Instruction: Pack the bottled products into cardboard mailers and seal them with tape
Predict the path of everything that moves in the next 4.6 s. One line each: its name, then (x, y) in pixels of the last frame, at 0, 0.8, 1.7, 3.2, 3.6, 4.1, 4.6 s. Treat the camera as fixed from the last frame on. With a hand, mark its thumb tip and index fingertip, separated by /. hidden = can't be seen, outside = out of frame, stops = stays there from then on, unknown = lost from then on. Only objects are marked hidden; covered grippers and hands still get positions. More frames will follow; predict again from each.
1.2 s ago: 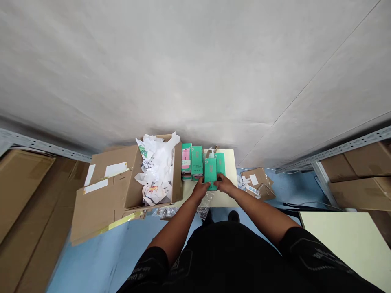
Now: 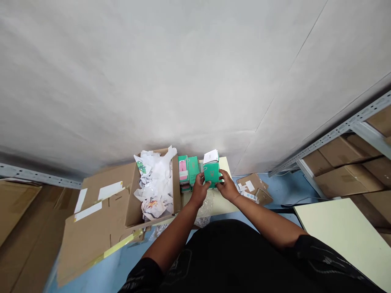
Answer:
green product box with white lid: (211, 169) (250, 179) outside outside outside outside outside
left hand: (211, 182)/(206, 175) (236, 186)/(234, 177) (376, 253)/(371, 238) (381, 255)/(386, 256) outside outside outside
right hand: (218, 184)/(217, 171) (243, 193)/(246, 179) (380, 265)/outside (383, 274)/(390, 275) outside outside outside

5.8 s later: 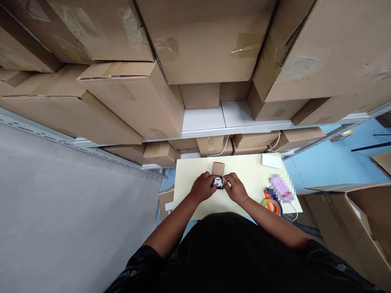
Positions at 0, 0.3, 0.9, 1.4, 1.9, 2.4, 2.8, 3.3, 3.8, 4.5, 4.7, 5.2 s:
green product box with white lid: (218, 181) (220, 181) (220, 181) (221, 182) (210, 197) stops
pale blue bottle: (218, 182) (219, 182) (219, 180) (214, 174) (217, 176) (222, 167) (219, 171) (220, 170) (219, 171) (217, 171) (219, 172) (220, 172)
left hand: (215, 186)/(217, 180) (219, 189)/(218, 182) (219, 186)/(216, 177) (211, 174)/(208, 170) (212, 166)/(209, 164) (215, 169)/(215, 161) (214, 174)/(212, 162) (217, 175)/(212, 165) (219, 177)/(215, 166) (215, 175)/(213, 166) stops
right hand: (226, 183)/(222, 178) (226, 185)/(222, 178) (227, 185)/(222, 177) (223, 185)/(221, 172) (217, 184)/(218, 169) (219, 176)/(224, 162) (226, 173)/(223, 162) (228, 170)/(226, 162) (228, 168)/(224, 162) (225, 168)/(224, 161) (222, 169)/(222, 163) (227, 167)/(225, 163)

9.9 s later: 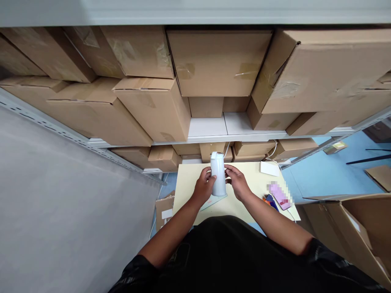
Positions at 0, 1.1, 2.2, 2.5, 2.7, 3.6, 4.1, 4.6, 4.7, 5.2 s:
green product box with white lid: (211, 200) (211, 200) (211, 195) (218, 190) (222, 192) (225, 191) (227, 193) (222, 193) stops
pale blue bottle: (218, 174) (216, 178) (197, 183) (202, 179) (207, 178) (216, 182) (220, 184) (222, 191) stops
left hand: (215, 176)/(213, 170) (220, 182)/(214, 170) (202, 189)/(196, 177) (207, 187)/(201, 174) (212, 187)/(206, 174) (220, 191)/(214, 177) (223, 193)/(218, 178) (219, 200)/(221, 188) stops
right hand: (226, 170)/(223, 167) (222, 173)/(221, 170) (213, 201)/(211, 188) (219, 199)/(220, 185) (222, 201)/(223, 186) (230, 194)/(229, 182) (231, 195)/(228, 185) (230, 196)/(225, 185) stops

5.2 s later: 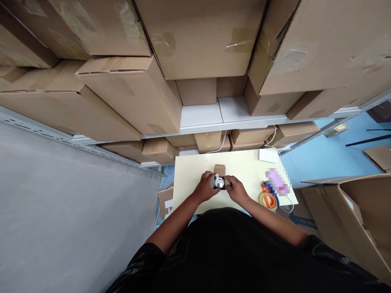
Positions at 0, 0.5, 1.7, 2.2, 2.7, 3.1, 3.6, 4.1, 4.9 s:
green product box with white lid: (220, 184) (219, 184) (220, 183) (219, 182) (219, 181) (219, 181) (220, 184) (210, 177) (188, 162)
pale blue bottle: (219, 182) (218, 182) hidden hidden hidden hidden hidden hidden (186, 160)
left hand: (218, 191)/(218, 177) (218, 190)/(215, 170) (213, 186)/(218, 179) (215, 188)/(218, 180) (215, 188)/(218, 181) (215, 190)/(219, 182) (214, 195)/(213, 184) (206, 184)/(204, 177) (187, 170)/(185, 164)
right hand: (229, 186)/(222, 178) (228, 186)/(226, 175) (225, 189)/(224, 180) (225, 189)/(222, 182) (224, 187)/(221, 184) (223, 186)/(223, 184) (227, 193)/(223, 183) (212, 182)/(210, 175) (192, 169)/(193, 162)

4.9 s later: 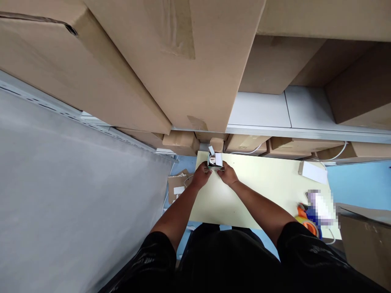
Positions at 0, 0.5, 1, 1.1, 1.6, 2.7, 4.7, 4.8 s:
left hand: (211, 171)/(210, 164) (210, 172)/(208, 164) (208, 178)/(206, 170) (207, 183)/(205, 176) (206, 213)/(205, 206) outside outside outside
right hand: (218, 171)/(218, 162) (218, 172)/(219, 163) (224, 177)/(227, 168) (228, 181)/(230, 171) (243, 199)/(242, 191) outside/(208, 277) outside outside

